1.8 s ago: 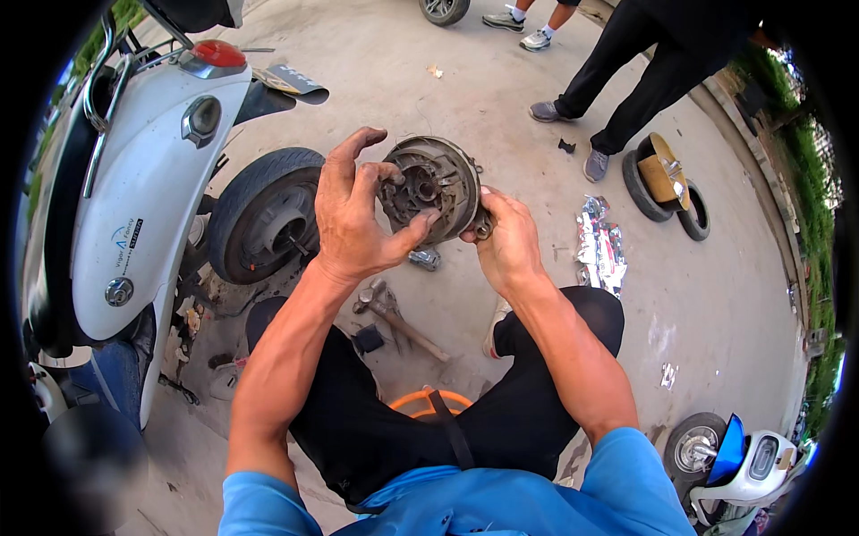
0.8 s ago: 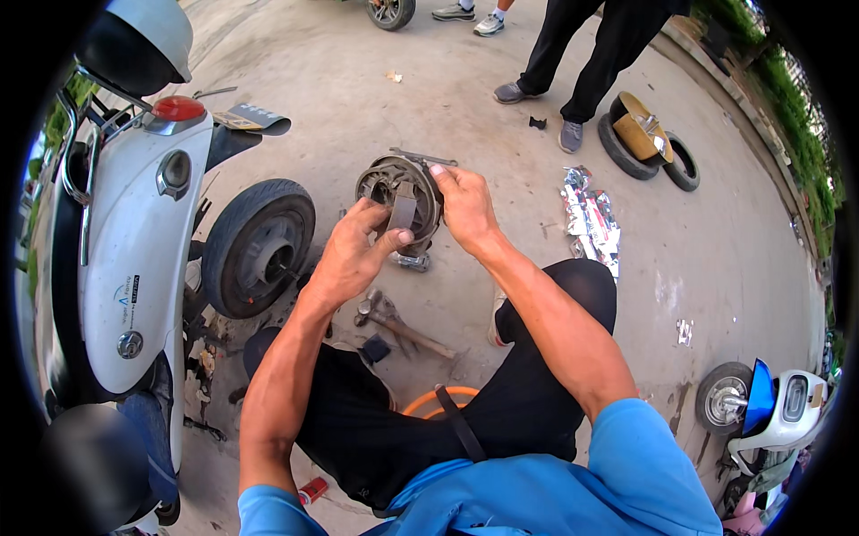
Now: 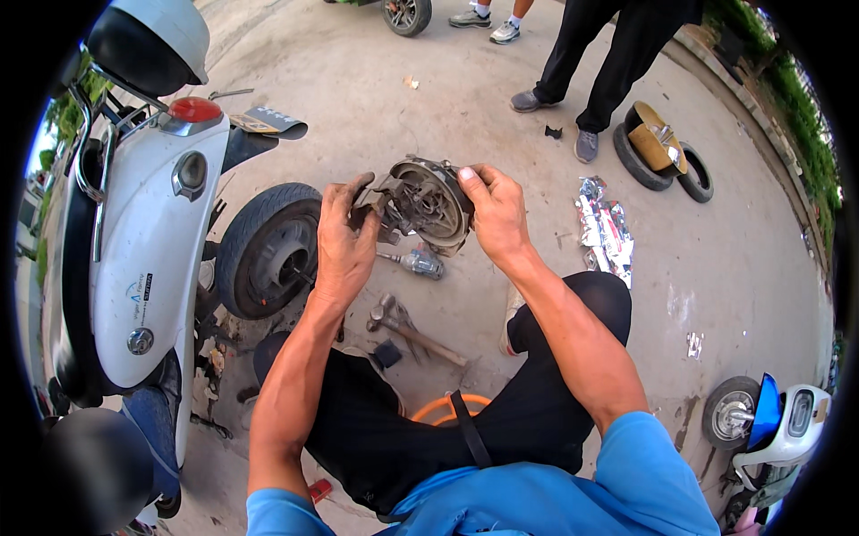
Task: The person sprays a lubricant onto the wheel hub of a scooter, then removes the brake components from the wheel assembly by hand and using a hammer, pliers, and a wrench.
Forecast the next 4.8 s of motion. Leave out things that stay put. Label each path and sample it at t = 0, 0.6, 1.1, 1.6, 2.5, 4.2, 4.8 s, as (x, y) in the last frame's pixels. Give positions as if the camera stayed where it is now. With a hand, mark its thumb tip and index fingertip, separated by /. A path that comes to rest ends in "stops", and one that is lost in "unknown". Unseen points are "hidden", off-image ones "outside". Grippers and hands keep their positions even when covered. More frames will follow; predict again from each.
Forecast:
round drum brake backing plate: (429, 202) (479, 170) (455, 175) (460, 189) (395, 193) (369, 271) (376, 254)
worn curved brake shoes: (368, 208) (303, 183) (727, 328) hidden hidden hidden hidden
wire brake spring with broken bits: hidden (468, 167) (430, 182) (324, 160) hidden hidden hidden
cordless impact wrench: (421, 263) (421, 263) (421, 263) (421, 263) (421, 263) (482, 266) (476, 259)
metal brake lever arm: hidden hidden hidden hidden (400, 217) (383, 263) (386, 245)
left hand: (375, 212)/(368, 178) (296, 178)/(298, 173) (445, 194)/(434, 166) (325, 165)/(335, 165) (376, 195)/(385, 193) (381, 285)/(384, 281) (396, 294)/(381, 259)
right hand: (462, 169)/(451, 184) (515, 160)/(501, 170) (500, 161)/(481, 174) (493, 165)/(480, 178) (441, 233)/(435, 210) (480, 286)/(484, 283) (473, 268)/(476, 280)

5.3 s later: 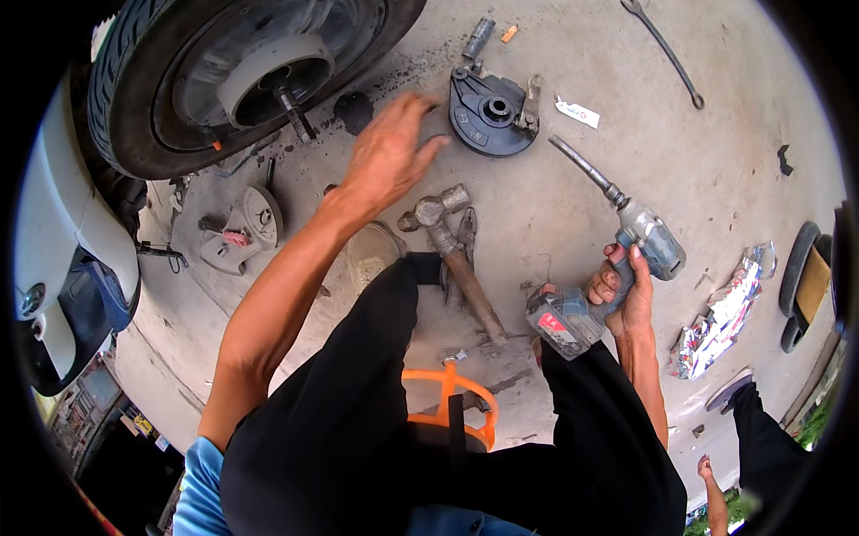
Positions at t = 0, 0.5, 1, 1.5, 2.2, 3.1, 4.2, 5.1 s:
cordless impact wrench: (644, 245) (644, 240) (625, 233) (631, 204) (607, 201) (606, 205) (603, 203) (585, 189)
wooden-handled hammer: (456, 257) (462, 267) (505, 346) stops
metal pliers: (464, 241) (464, 241) (460, 250) (463, 236) (446, 165) (452, 156) (458, 147) (443, 188)
left hand: (450, 152)/(439, 105) (450, 220)/(443, 185) (469, 263)/(437, 254) (457, 244)/(459, 231) (436, 213)/(450, 194) (442, 196)/(449, 186) (455, 180)/(445, 179) (430, 211)/(430, 201)
right hand: (635, 242)/(609, 253) (637, 239)/(611, 249) (625, 234)/(599, 249) (628, 209)/(607, 227) (608, 204)/(585, 223) (608, 208)/(584, 227) (605, 206)/(583, 226) (577, 199)/(560, 215)

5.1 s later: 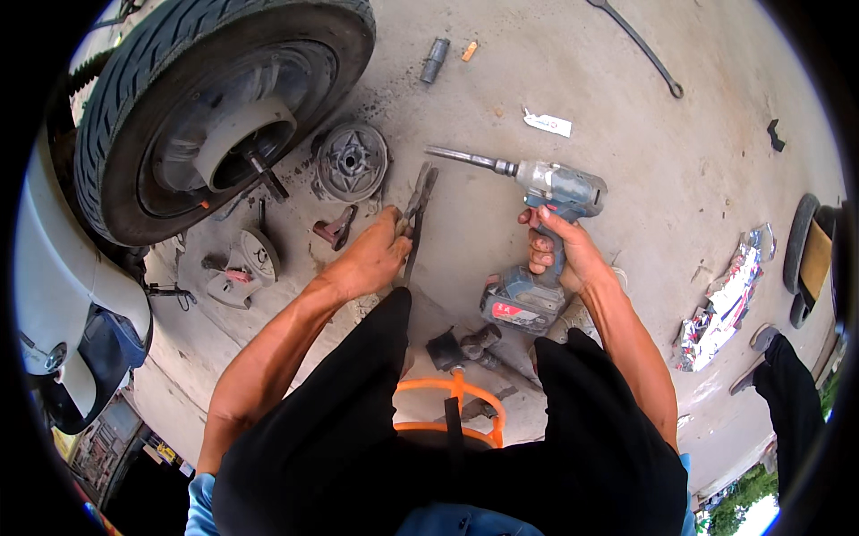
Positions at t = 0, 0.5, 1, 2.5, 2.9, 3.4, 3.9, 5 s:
round drum brake backing plate: (350, 162) (350, 162) (347, 159) (422, 163) stops
cordless impact wrench: (558, 193) (568, 206) (576, 215) (596, 229) (603, 201) (605, 177) (600, 169) (656, 184)
metal pliers: (415, 212) (322, 212) (380, 182) (421, 211) (423, 206) (422, 202) (417, 201) (457, 241)
left hand: (402, 236)/(403, 226) (342, 250)/(326, 234) (349, 206)/(354, 194) (402, 252)/(424, 221) (411, 226)/(430, 212) (400, 221)/(422, 215) (401, 222)/(419, 217) (447, 271)/(460, 262)
right hand: (541, 206)/(528, 224) (556, 215)/(547, 233) (564, 224)/(547, 240) (581, 236)/(562, 251) (593, 217)/(579, 235) (598, 203)/(593, 218) (592, 197)/(589, 212) (646, 192)/(632, 205)

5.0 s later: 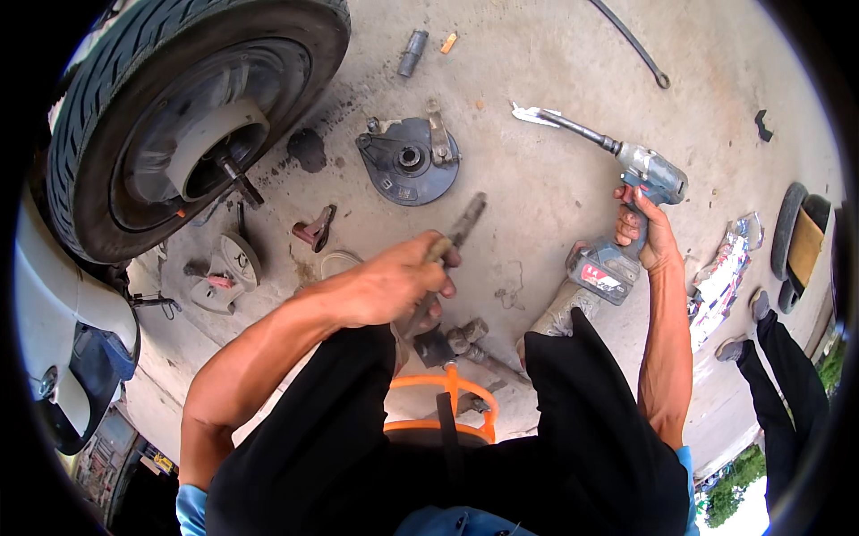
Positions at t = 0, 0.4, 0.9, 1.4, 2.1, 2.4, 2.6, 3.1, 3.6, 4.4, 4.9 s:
round drum brake backing plate: (409, 159) (409, 159) (427, 157) (419, 159) (407, 161) (407, 161) (407, 161) (407, 161) (407, 161) (420, 158) (414, 193)
metal pliers: (450, 241) (476, 232) (456, 249) stops
small dark bolt: hidden hidden (463, 163) (493, 135) (524, 168) (526, 43) (512, 2) outside outside stops
orange-framed stool: (444, 405) (444, 405) (444, 405) (444, 405) (444, 405) (444, 405) (444, 405) (434, 421) (315, 435) (290, 414) (290, 414)
metal brake lever arm: (438, 134) (438, 134) (438, 134) (438, 134) (438, 134) (438, 134) (438, 134) (438, 134) (438, 134) (438, 134) (444, 172)
left hand: (440, 273)/(452, 261) (453, 264)/(448, 257) (431, 198)/(410, 119) unknown
right hand: (638, 186)/(624, 198) (622, 205)/(636, 200) (461, 171)/(467, 155) (499, 144)/(503, 131) (534, 178)/(540, 166) (538, 52)/(544, 45) (520, 16)/(528, 8) (523, 18)/outside outside (528, 139)/(520, 107) (470, 177)/(445, 133)

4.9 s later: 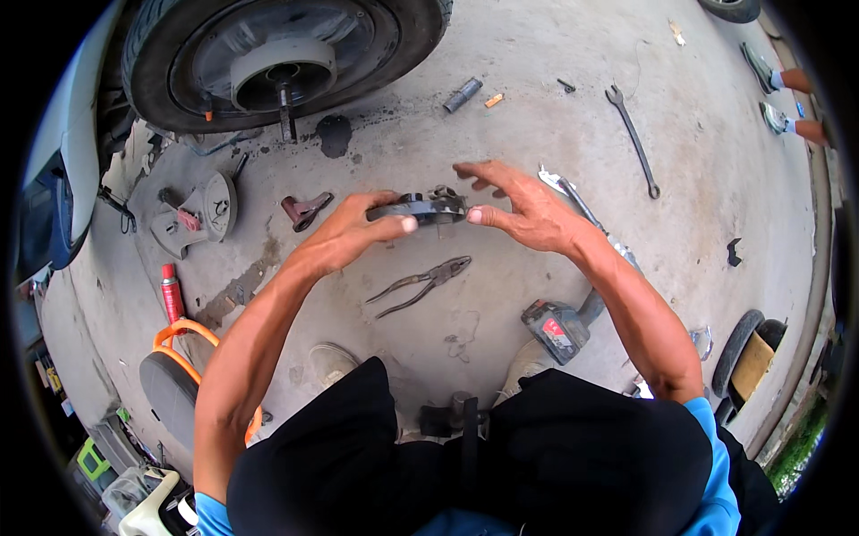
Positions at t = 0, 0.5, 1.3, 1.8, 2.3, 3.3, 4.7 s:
round drum brake backing plate: (416, 209) (359, 259) (353, 226) (356, 220) (354, 214) (334, 208) (374, 235)
metal pliers: (425, 281) (425, 281) (467, 263) (483, 269) (442, 249) (441, 206) (455, 271)
metal brake lever arm: (450, 201) (424, 244) (401, 231) (404, 231) (399, 223) (388, 208) (412, 268)
left hand: (413, 232)/(408, 201) (335, 240)/(349, 236) (361, 235)/(318, 224) (359, 232)/(340, 214) (348, 218)/(329, 208) (340, 211)/(308, 196) (345, 225)/(370, 232)
right hand: (471, 214)/(463, 171) (428, 236)/(431, 257) (470, 303)/(464, 277) (478, 288)/(461, 269) (474, 285)/(467, 233) (473, 256)/(461, 212) (481, 310)/(450, 279)

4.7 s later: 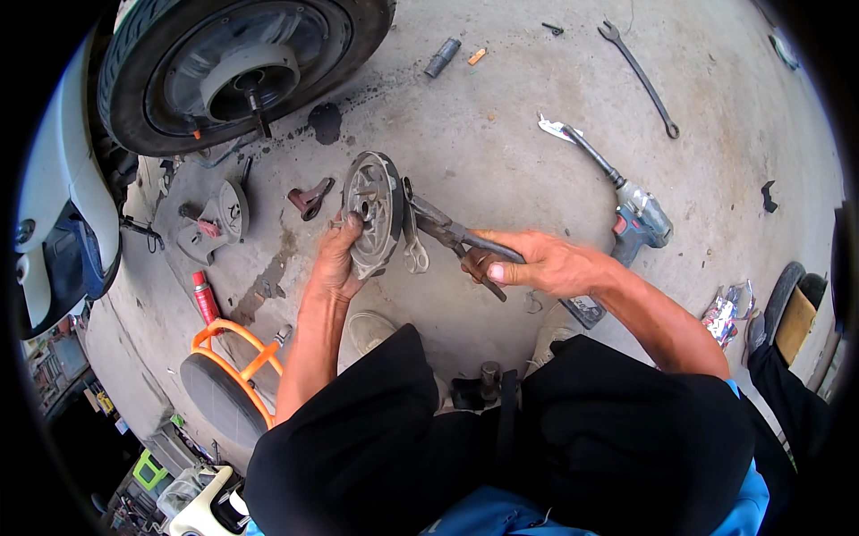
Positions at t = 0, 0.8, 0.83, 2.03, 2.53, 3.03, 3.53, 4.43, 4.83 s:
round drum brake backing plate: (373, 210) (368, 217) (365, 216) (498, 122) (501, 142) (478, 102) (490, 112) (507, 108) (514, 108)
metal pliers: (454, 236) (457, 204) (452, 205) hidden hidden (524, 181) stops
long combination wrench: (640, 78) (640, 78) (640, 78) (640, 78) (640, 78) (640, 78) (640, 70) (596, 169) (592, 172)
metal brake lever arm: (413, 239) (398, 239) (396, 237) (524, 161) (532, 164) (513, 115) (521, 120) (542, 108) (543, 103)
left hand: (344, 205)/(374, 209) (347, 208)/(368, 210) (345, 203)/(366, 207) (478, 239)/(494, 35) (514, 194)/(470, 69) (484, 157)/(447, 93) (481, 162)/(476, 82) (501, 145)/(503, 82) (506, 129)/(514, 83)
right hand: (485, 274)/(457, 245) (506, 224)/(486, 179) (500, 232)/(483, 192) (549, 205)/(560, 168) (538, 206)/(532, 185) (568, 96)/(569, 67) (655, 114)/(662, 117) (630, 214)/(620, 196) (623, 225)/(614, 205)

